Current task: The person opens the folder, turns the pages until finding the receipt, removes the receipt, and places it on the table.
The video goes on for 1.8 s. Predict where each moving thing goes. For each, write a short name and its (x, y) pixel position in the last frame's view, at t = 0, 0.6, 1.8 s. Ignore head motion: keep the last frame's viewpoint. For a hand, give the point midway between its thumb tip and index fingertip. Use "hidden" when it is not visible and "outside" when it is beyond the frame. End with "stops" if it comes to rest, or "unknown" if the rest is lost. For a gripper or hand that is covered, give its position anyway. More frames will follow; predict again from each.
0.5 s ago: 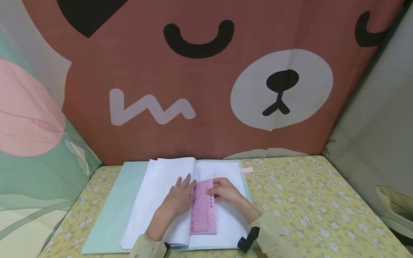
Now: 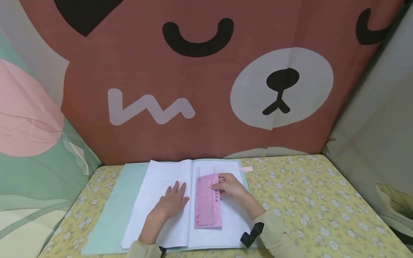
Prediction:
pink paper receipt: (208, 201) (241, 180) (276, 189)
right hand: (212, 183) (245, 164) (277, 173)

